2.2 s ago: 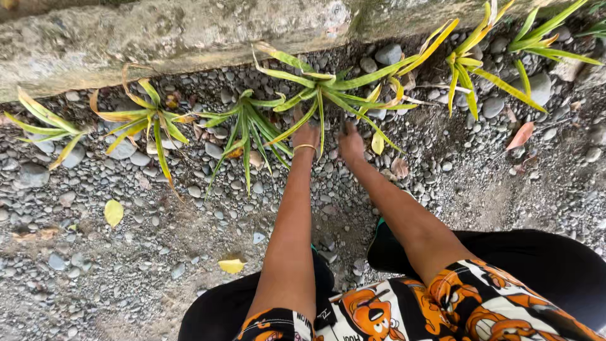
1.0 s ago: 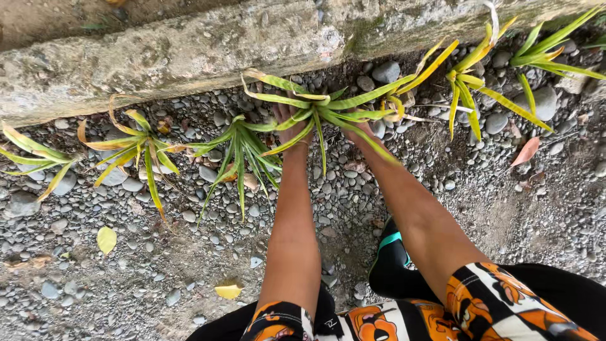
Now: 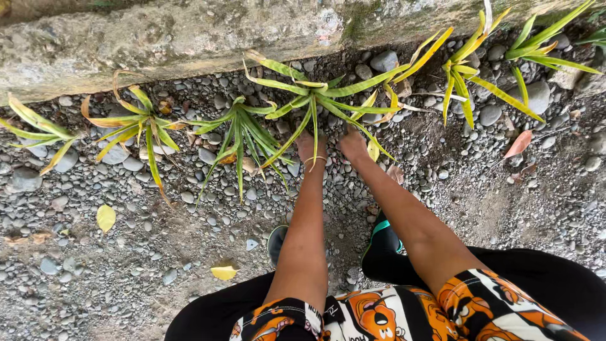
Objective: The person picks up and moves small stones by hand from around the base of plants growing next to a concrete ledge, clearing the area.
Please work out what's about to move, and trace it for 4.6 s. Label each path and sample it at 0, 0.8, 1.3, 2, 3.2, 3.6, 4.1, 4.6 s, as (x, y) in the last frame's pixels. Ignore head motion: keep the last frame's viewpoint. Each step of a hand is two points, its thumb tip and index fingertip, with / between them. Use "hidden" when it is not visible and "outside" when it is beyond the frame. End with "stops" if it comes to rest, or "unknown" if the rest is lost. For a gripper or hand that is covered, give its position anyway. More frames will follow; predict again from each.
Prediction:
left hand: (321, 132)/(297, 122) (307, 104)/(279, 82) (304, 106)/(292, 88) (314, 123)/(300, 113) (326, 126)/(296, 115) (315, 105)/(295, 96) (314, 114)/(295, 104) (315, 112)/(305, 105)
right hand: (341, 135)/(343, 130) (330, 115)/(328, 105) (331, 113)/(327, 104) (331, 140)/(330, 131) (319, 127)/(316, 131) (340, 149)/(335, 133) (340, 152)/(335, 136) (338, 143)/(334, 135)

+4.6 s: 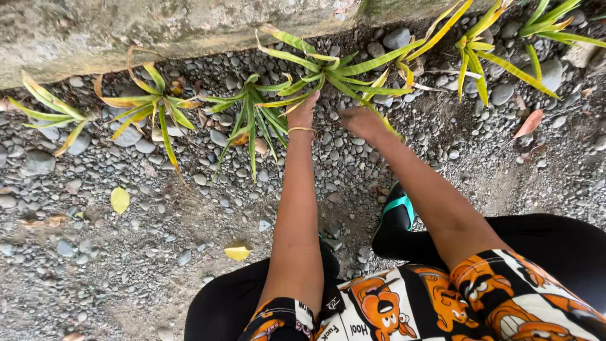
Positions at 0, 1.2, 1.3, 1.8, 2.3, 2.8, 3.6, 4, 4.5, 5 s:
small dark knife: hidden (331, 121) (329, 116) (343, 115) (347, 126) (339, 113) (345, 119) (339, 104) (360, 116) hidden
left hand: (317, 92)/(307, 85) (317, 91)/(304, 87) (315, 92)/(307, 89) (319, 94)/(307, 92) (320, 127)/(311, 121) (319, 131)/(312, 115) (318, 119)/(308, 102) (317, 113)/(296, 96) (319, 111)/(314, 93) (311, 78)/(286, 63)
right hand: (341, 124)/(337, 115) (345, 134)/(340, 124) (341, 133)/(339, 123) (348, 128)/(348, 117) (362, 144)/(355, 129) (350, 137)/(349, 124) (348, 130)/(349, 118) (341, 117)/(341, 103) (360, 122)/(365, 107) (352, 93)/(353, 81)

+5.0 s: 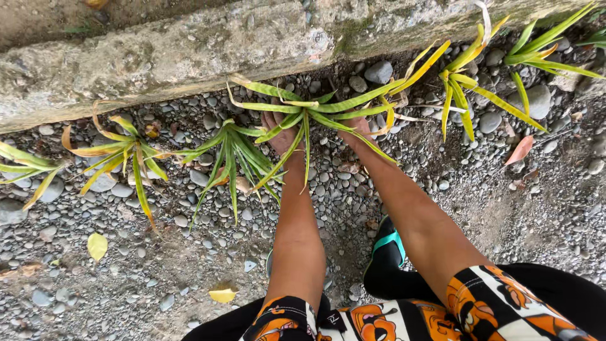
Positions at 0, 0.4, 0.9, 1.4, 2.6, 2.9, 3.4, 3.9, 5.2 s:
small dark knife: hidden hidden hidden hidden (340, 124) (339, 134) (336, 151) (338, 155) (328, 161)
left hand: (298, 109)/(273, 97) (296, 107)/(275, 93) (290, 119)/(279, 110) (298, 131)/(277, 121) (319, 141)/(295, 125) (324, 135)/(301, 124) (314, 133)/(309, 123) (305, 128)/(301, 122) (312, 149)/(300, 142)
right hand: (339, 121)/(339, 110) (333, 115)/(326, 105) (339, 130)/(333, 120) (344, 130)/(346, 119) (346, 132)/(341, 122) (351, 145)/(351, 140) (336, 159)/(338, 148) (340, 165)/(340, 157) (334, 173)/(331, 157)

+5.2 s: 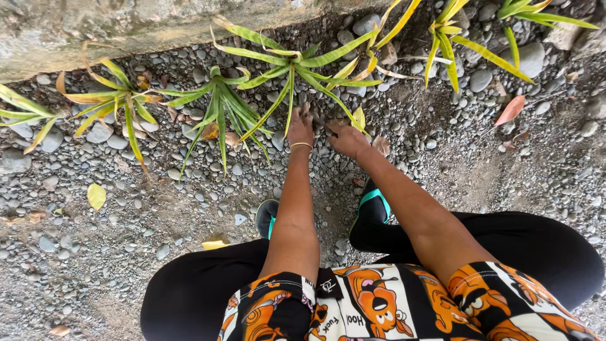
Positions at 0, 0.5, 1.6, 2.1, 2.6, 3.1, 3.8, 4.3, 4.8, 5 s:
small dark knife: (324, 126) hidden hidden hidden hidden hidden (331, 119) (330, 125) (345, 113) (347, 128)
yellow fallen leaf: (358, 119) (358, 119) (356, 127) (321, 201) stops
left hand: (308, 113)/(296, 106) (297, 162)/(293, 165) (316, 132)/(316, 127) (310, 147)/(304, 139) (301, 118)/(283, 98) (307, 117)/(285, 99) (306, 105)/(293, 83) (304, 117)/(298, 107) (329, 142)/(322, 123) (321, 137)/(320, 129)
right hand: (329, 138)/(326, 122) (347, 149)/(347, 146) (365, 143)/(359, 135) (338, 146)/(327, 134) (310, 130)/(314, 125) (318, 125)/(318, 111) (335, 131)/(332, 116) (339, 133)/(334, 118) (353, 128)/(352, 115) (356, 142)/(353, 132)

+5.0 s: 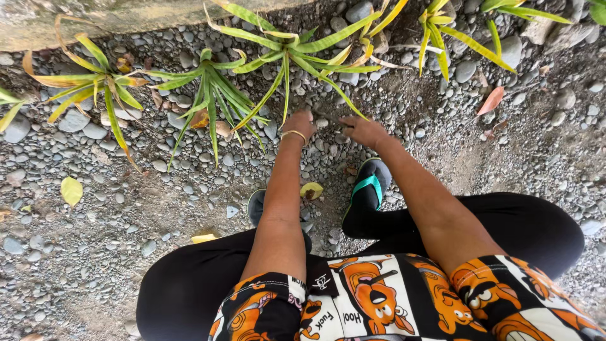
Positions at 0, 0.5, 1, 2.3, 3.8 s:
small dark knife: (336, 117) (332, 111) (337, 106) (342, 105) hidden
left hand: (309, 126)/(308, 118) (301, 108)/(300, 98) (318, 119)/(317, 111) (288, 67)/(264, 51) (285, 45)/(281, 35)
right hand: (345, 131)/(342, 121) (339, 127)/(340, 113) (342, 121)/(343, 107) (342, 117)/(345, 100) (333, 55)/(325, 42)

